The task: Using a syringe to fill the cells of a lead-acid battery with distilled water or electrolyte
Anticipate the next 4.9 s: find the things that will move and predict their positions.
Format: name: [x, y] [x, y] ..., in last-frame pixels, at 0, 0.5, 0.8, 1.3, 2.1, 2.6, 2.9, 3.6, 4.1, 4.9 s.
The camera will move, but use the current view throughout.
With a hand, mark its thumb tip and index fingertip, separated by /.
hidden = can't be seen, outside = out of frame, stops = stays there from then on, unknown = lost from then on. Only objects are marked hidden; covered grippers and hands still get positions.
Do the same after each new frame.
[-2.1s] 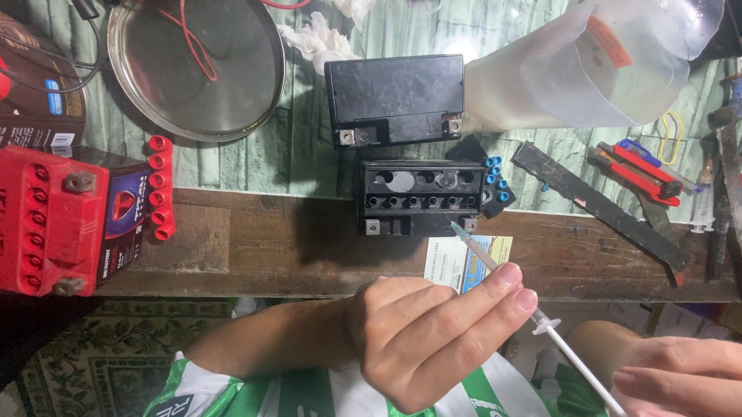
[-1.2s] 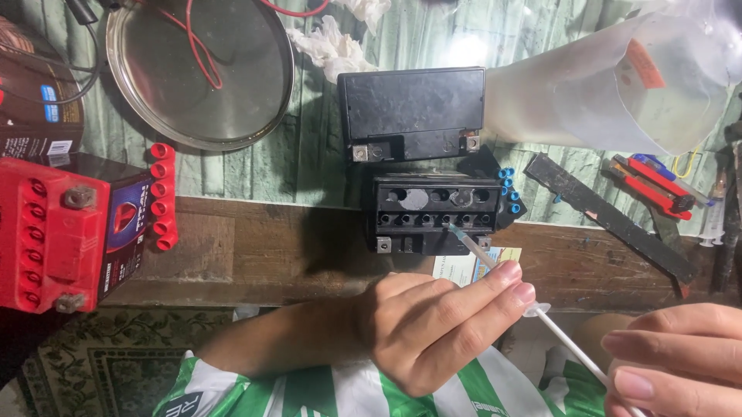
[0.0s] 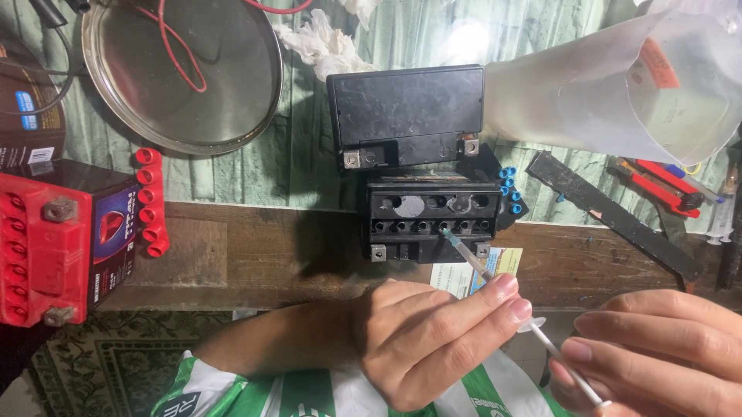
small plastic syringe with white plunger: [527, 321] [523, 321] [523, 323] [533, 326] hidden outside outside outside outside hidden
left hand: [516, 309]/[522, 298] [505, 315]/[519, 300] [498, 321]/[518, 301] [545, 379]/[567, 362] unknown
right hand: [555, 356]/[566, 345] [553, 362]/[557, 362] [544, 354]/[552, 352] [574, 364]/[543, 314] outside outside outside [712, 76]/[725, 89] outside outside

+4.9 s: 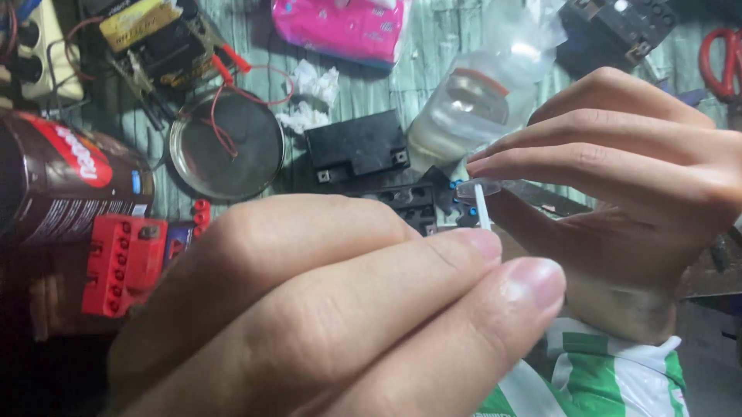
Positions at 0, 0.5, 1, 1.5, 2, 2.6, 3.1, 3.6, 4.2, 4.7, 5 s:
small plastic syringe with white plunger: [478, 191] [346, 248] [338, 240] [342, 229] [355, 231] [369, 233] [369, 231] hidden hidden hidden hidden
left hand: [412, 231]/[439, 222] [278, 301]/[303, 285] [282, 289]/[301, 274] [305, 263]/[320, 245] [342, 233]/[340, 226] [367, 216]/[383, 237] [366, 233]/[378, 244] [390, 248]/[382, 244] [389, 241]/[371, 243] [375, 240]/[374, 239] [363, 242]/[372, 235]
right hand: [471, 182]/[469, 170] [350, 236]/[358, 232] [342, 232]/[349, 228] [345, 221]/[355, 221] [357, 218]/[368, 217] [375, 224]/[374, 222] [379, 229]/[379, 218] [376, 227]/[377, 220] [373, 231]/[376, 220] stops

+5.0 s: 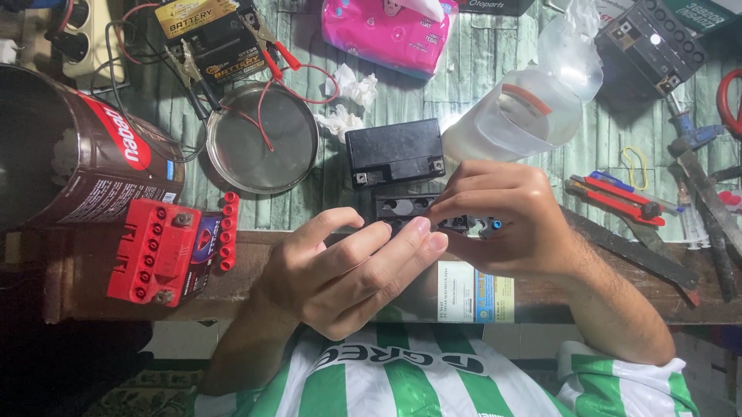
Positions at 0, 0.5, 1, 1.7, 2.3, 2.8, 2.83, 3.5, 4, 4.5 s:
small plastic syringe with white plunger: hidden hidden hidden [665, 215] hidden hidden hidden hidden [608, 57] [638, 145]
left hand: [427, 244]/[439, 238] [419, 248]/[436, 232] [417, 241]/[432, 231] [525, 245]/[540, 193] [617, 85]/[616, 67] [571, 54]/[560, 73] [571, 50]/[562, 72] [604, 21]/[592, 41] [676, 27]/[653, 0] [571, 191]/[609, 141]
right hand: [422, 231]/[430, 221] [422, 226]/[429, 218] [422, 223]/[429, 219] [633, 210]/[637, 215] [560, 97]/[589, 87] [537, 100]/[554, 93] [538, 101]/[554, 93] [526, 97]/[539, 92] [561, 84]/[577, 81] [593, 138]/[621, 123]

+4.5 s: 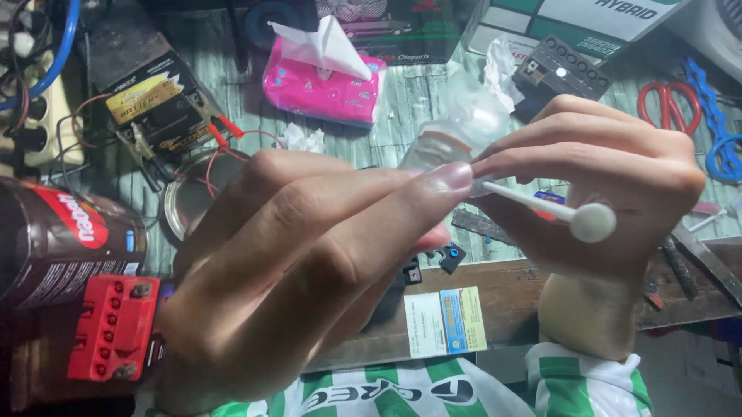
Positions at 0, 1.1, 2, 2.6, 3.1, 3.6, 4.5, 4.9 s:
left hand: [406, 248]/[403, 212] [303, 254]/[298, 269] [300, 265]/[303, 266] [303, 276]/[305, 276] [311, 274]/[297, 272] [298, 282]/[299, 271] [290, 281]/[298, 269] [291, 282]/[299, 269]
right hand: [457, 186]/[477, 172] [321, 260]/[345, 267] [309, 262]/[317, 270] [320, 267]/[316, 265] [317, 264]/[317, 265] stops

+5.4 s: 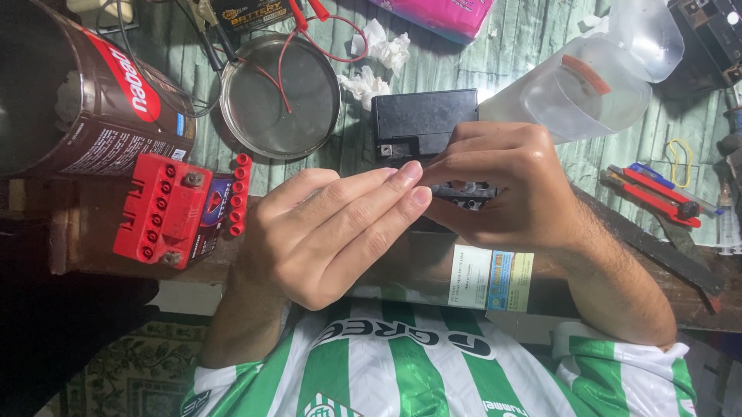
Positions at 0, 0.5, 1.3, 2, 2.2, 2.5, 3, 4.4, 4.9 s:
small plastic syringe with white plunger: hidden hidden [497, 195] outside outside [710, 69] hidden hidden hidden
left hand: [404, 205]/[423, 192] [404, 206]/[421, 193] [405, 223]/[432, 178] outside outside [724, 65]/outside [695, 48]/[696, 61] outside outside
right hand: [409, 187]/[414, 187] [409, 189]/[415, 189] [477, 183]/[484, 187] [732, 69]/outside [735, 88]/outside [663, 79]/[693, 77] [619, 92]/[645, 80] [622, 73]/[635, 72] [650, 65]/[625, 75]

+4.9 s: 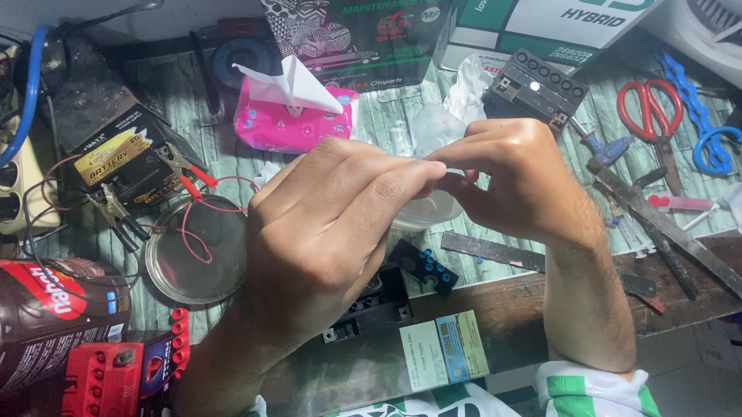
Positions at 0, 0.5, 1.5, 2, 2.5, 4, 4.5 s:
small plastic syringe with white plunger: hidden [427, 219] [286, 406] [284, 386] hidden hidden hidden
left hand: [394, 166]/[430, 166] [398, 286]/[438, 249] outside outside outside/[261, 412] [262, 402]/[267, 393] [267, 395]/[273, 386]
right hand: [443, 168]/[427, 182] [436, 193]/[429, 205] [301, 369]/[307, 361] [303, 353]/[306, 346] [309, 343]/[311, 335] stops

